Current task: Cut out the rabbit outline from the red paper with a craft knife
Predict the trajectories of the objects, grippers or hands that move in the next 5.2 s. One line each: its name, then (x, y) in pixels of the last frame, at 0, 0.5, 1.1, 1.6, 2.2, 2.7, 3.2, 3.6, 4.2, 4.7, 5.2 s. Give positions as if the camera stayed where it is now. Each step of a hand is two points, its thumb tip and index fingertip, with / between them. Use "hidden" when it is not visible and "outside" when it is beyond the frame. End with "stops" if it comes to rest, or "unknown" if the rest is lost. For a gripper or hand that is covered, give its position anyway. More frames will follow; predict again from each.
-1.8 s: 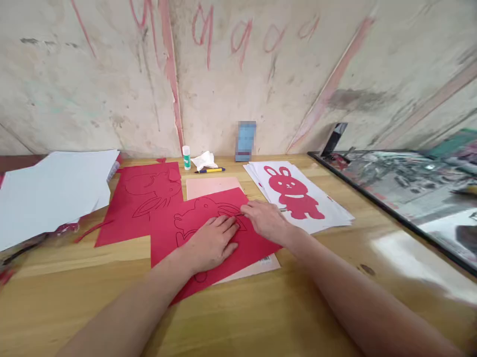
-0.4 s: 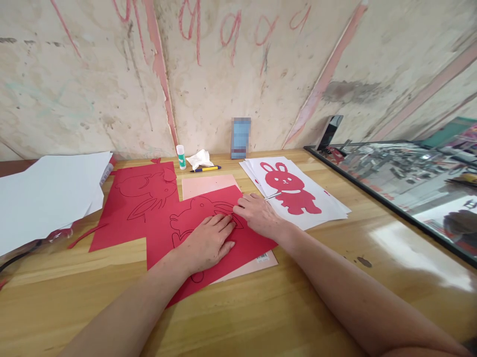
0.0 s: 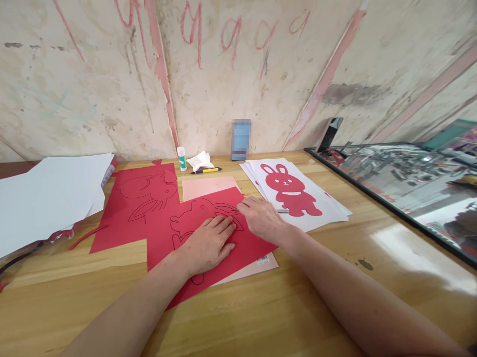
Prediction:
slim metal craft knife: (261, 210) (242, 220) (246, 226) (254, 233) (257, 233) (257, 234) (256, 234) (257, 233) (252, 228) stops
right hand: (249, 212)/(241, 214) (241, 218)/(240, 219) (240, 217)/(239, 220) (240, 217)/(237, 220) (241, 218)/(239, 221) (240, 217)/(240, 222) (240, 218)/(240, 222) (241, 218)/(239, 222) (241, 220)/(237, 221) stops

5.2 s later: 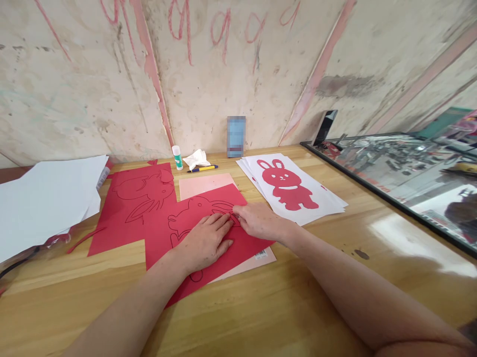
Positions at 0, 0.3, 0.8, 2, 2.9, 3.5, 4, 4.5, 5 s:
slim metal craft knife: (250, 226) (251, 226) (253, 228) (263, 233) (264, 236) (264, 237) (263, 237) (265, 238) (266, 239)

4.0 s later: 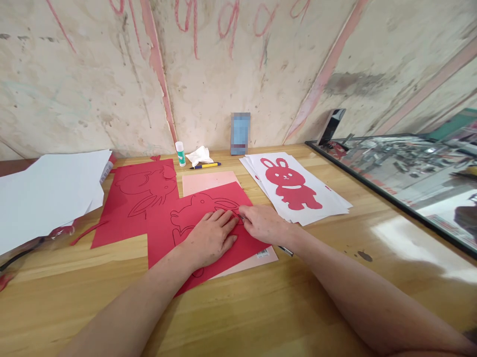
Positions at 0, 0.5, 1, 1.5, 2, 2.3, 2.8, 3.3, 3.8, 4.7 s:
slim metal craft knife: (265, 235) (267, 236) (268, 237) (269, 238) (269, 240) (270, 241) (270, 242) (272, 244) stops
right hand: (246, 218)/(243, 221) (247, 220)/(244, 223) (248, 222)/(245, 225) (249, 223)/(246, 225) (249, 223)/(246, 225) (251, 224)/(247, 226) stops

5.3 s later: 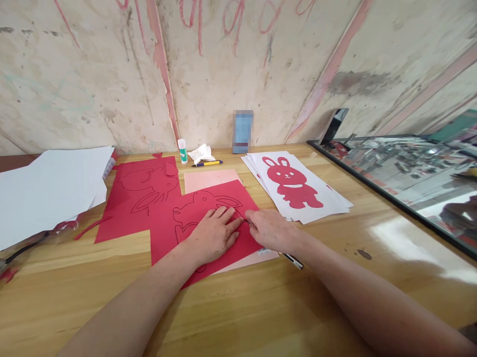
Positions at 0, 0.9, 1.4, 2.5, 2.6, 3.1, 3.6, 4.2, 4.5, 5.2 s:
slim metal craft knife: (274, 244) (275, 247) (277, 244) (281, 236) (282, 236) (269, 219) (266, 220) stops
left hand: (239, 232)/(243, 219) (239, 232)/(243, 219) (234, 231)/(239, 221) (224, 225)/(227, 223) (222, 224)/(226, 222) (239, 242)/(237, 234) (250, 256)/(241, 236) (249, 256)/(240, 237) (250, 257)/(240, 237) (246, 255)/(236, 234)
right hand: (253, 224)/(250, 226) (255, 227)/(252, 228) (257, 226)/(252, 228) (257, 220)/(257, 225) (255, 218)/(255, 224) (252, 209)/(248, 214) (252, 218)/(246, 223) (251, 221)/(245, 223) stops

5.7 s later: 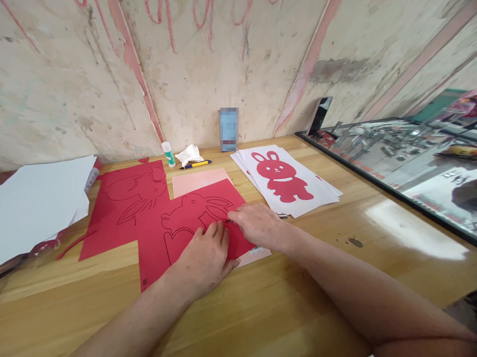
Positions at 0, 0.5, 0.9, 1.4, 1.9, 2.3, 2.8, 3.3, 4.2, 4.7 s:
slim metal craft knife: (256, 218) (258, 217) (258, 217) (259, 216) (262, 215) (263, 214) (265, 213) (265, 213) (255, 219) (257, 217)
right hand: (240, 222)/(235, 225) (242, 221)/(236, 224) (243, 221)/(237, 224) (247, 220)/(240, 224) (253, 220)/(244, 224) (255, 219)/(245, 223) (254, 218)/(248, 223) (248, 215)/(245, 220) (239, 221)/(233, 223) (243, 222)/(237, 224)

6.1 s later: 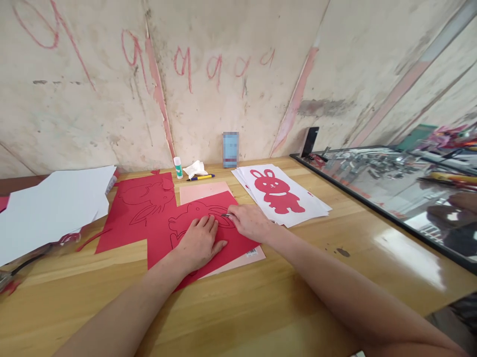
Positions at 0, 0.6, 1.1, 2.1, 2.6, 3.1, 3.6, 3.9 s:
slim metal craft knife: (250, 220) (236, 204) stops
right hand: (233, 215)/(231, 218) (222, 207)/(220, 211) (223, 210)/(218, 212) (218, 213)/(215, 213) (217, 212)/(214, 214) (217, 213)/(216, 215) stops

